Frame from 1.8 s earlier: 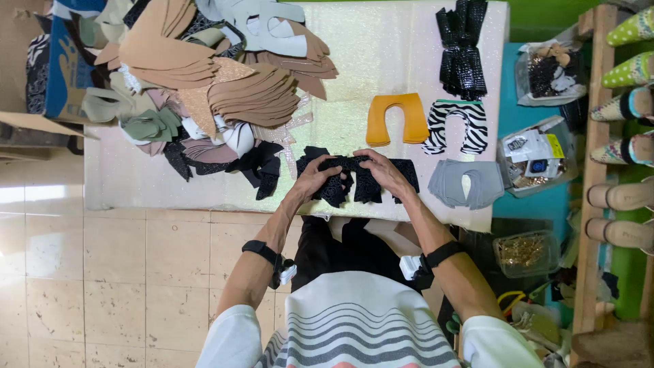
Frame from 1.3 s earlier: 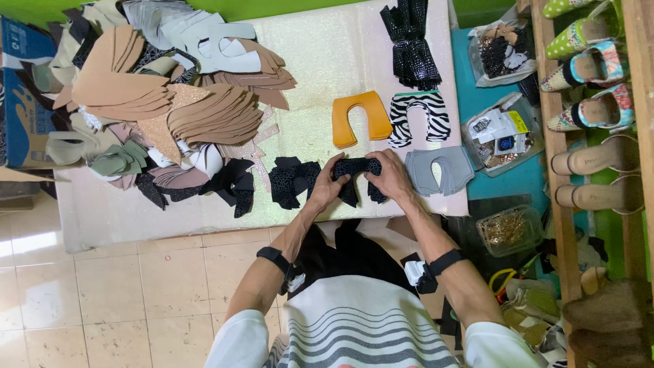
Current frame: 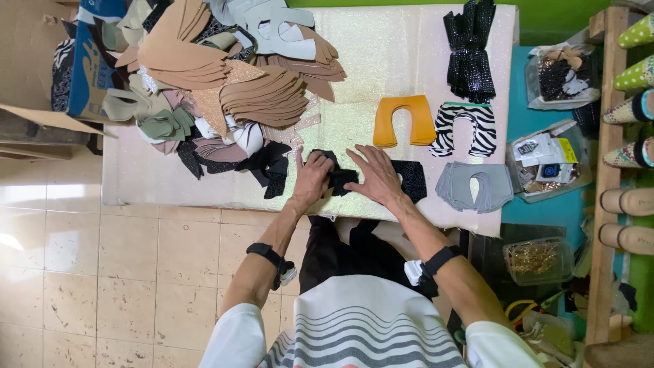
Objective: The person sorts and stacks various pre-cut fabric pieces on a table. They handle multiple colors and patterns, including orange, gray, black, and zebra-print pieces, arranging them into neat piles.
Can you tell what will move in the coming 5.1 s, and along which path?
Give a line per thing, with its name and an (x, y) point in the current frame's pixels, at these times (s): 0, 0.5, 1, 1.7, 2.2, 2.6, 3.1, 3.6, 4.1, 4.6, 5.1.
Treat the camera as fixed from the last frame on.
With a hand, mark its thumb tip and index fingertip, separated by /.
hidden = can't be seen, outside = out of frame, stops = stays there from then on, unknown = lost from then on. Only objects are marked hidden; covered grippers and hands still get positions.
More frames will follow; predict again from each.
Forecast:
black glitter U-shaped fabric piece: (331, 174) (329, 165) (353, 166) (424, 163) (419, 172) (419, 172) (419, 172) hidden hidden hidden hidden
black glitter U-shaped fabric piece: hidden hidden (322, 160) (322, 160) (324, 165) (338, 172) (378, 158) (403, 170) (380, 170) stops
bunch of black fabric cutouts: (271, 167) (271, 167) (271, 167) (271, 167) (271, 167) (271, 167) (271, 167) (271, 167) (271, 167) (267, 158) (313, 165)
left hand: (325, 177)/(329, 169) (329, 170)/(333, 156) (345, 157)/(352, 149) (376, 166)/(375, 158) (309, 181)/(321, 161) (330, 186)/(331, 174) (358, 166)/(358, 135) (383, 183)/(384, 162) (354, 171)/(351, 151) (260, 166)/(226, 160) (300, 160)/(298, 163)
right hand: (346, 189)/(349, 151) (339, 173)/(341, 151) (353, 170)/(362, 154) (418, 172)/(426, 156) (391, 159)/(396, 147) (350, 187)/(351, 156) (386, 156)/(383, 157) (417, 176)/(423, 168) (397, 176)/(394, 157) (368, 167)/(370, 142) (302, 198)/(302, 156)

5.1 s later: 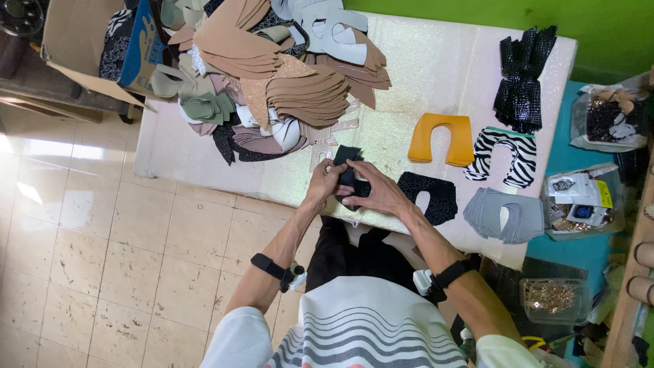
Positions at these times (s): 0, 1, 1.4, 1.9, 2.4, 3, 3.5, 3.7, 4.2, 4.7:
bunch of black fabric cutouts: (350, 171) (365, 183) (351, 168) (341, 164) (341, 173) (344, 175) (342, 175) (344, 174) (353, 162) (345, 170)
left hand: (345, 165)/(340, 167) (358, 174)/(355, 166) (331, 163)/(327, 154) (323, 171)/(316, 150) (323, 171)/(319, 147) (319, 157)/(321, 157) (314, 166)/(309, 157) (322, 166)/(322, 157) (342, 151)/(347, 149) (321, 162)/(322, 154)
right hand: (344, 204)/(349, 162) (358, 185)/(375, 170) (383, 156)/(389, 149) (349, 167)/(357, 167) (351, 160)/(355, 156) (353, 175)/(354, 175) (371, 178)/(377, 161) (370, 176)/(374, 168) (366, 152)/(366, 144) (350, 174)/(359, 160)

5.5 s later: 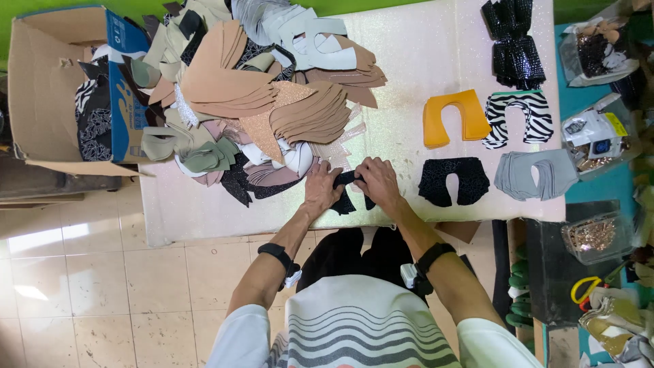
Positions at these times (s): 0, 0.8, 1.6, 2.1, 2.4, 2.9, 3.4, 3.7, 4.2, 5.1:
bunch of black fabric cutouts: (348, 181) (358, 162) (415, 147) (480, 161) (467, 162) (454, 163) (463, 164) (468, 168) stops
stack of tan-backed pink glitter cutouts: (222, 84) (222, 84) (222, 84) (222, 84) (222, 84) (222, 84) (222, 84) (222, 84) (222, 84) (187, 26)
left hand: (342, 188)/(342, 169) (351, 168)/(349, 161) (410, 136)/(418, 132) (455, 156)/(460, 147) (439, 170)/(430, 153) (443, 172)/(428, 148) (455, 175)/(435, 146) (421, 166)/(402, 142) (303, 154)/(279, 120) (163, 56)/(173, 52)
right hand: (356, 183)/(358, 175) (364, 166)/(366, 161) (419, 150)/(425, 131) (485, 169)/(482, 143) (473, 173)/(489, 144) (463, 175)/(462, 146) (469, 173)/(468, 143) (454, 167)/(452, 136) (340, 156)/(351, 142) (270, 68)/(273, 54)

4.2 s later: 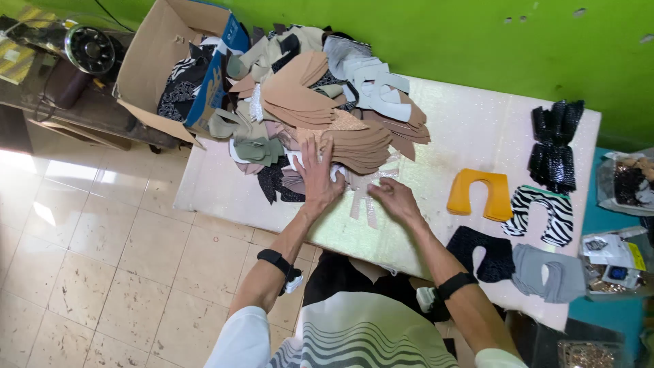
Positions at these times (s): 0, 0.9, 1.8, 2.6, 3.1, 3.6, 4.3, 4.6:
stack of tan-backed pink glitter cutouts: (296, 95) (290, 41) (261, 46) stops
stack of mauve U-shaped cutouts: (295, 180) (295, 180) (314, 176) (307, 183) (292, 172) (294, 177) (289, 183) (289, 186)
left hand: (339, 173)/(332, 138) (265, 57)/(272, 57) (310, 154)/(305, 153) (306, 187)/(308, 177) (284, 193)/(271, 183) (282, 185)/(275, 158) (267, 184)/(268, 171) (271, 172)/(276, 162)
right hand: (369, 188)/(382, 182) (342, 96)/(349, 87) (332, 198)/(345, 152) (355, 221)/(367, 178) (343, 200)/(347, 192) (289, 191)/(306, 167) (289, 191)/(291, 178) (284, 182)/(298, 167)

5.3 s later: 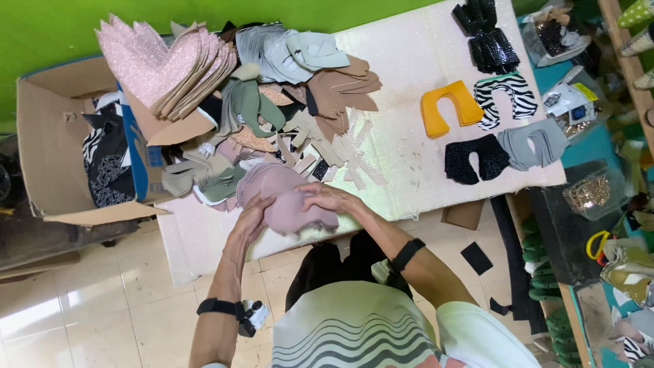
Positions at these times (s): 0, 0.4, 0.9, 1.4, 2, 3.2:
stack of mauve U-shaped cutouts: (296, 206) (338, 177) (365, 180) (389, 163) (396, 164) (396, 164)
stack of mauve U-shaped cutouts: (261, 181) (261, 181) (261, 181) (264, 176) (282, 179) (302, 192)
left hand: (275, 200)/(281, 195) (316, 163)/(336, 169) (365, 182)/(371, 181) (297, 172)/(289, 161) (270, 183)/(266, 173) (278, 180)/(297, 176)
right hand: (302, 202)/(297, 185) (350, 174)/(342, 160) (384, 176)/(386, 152) (407, 165)/(416, 148) (345, 175)/(345, 169) (310, 181)/(310, 162)

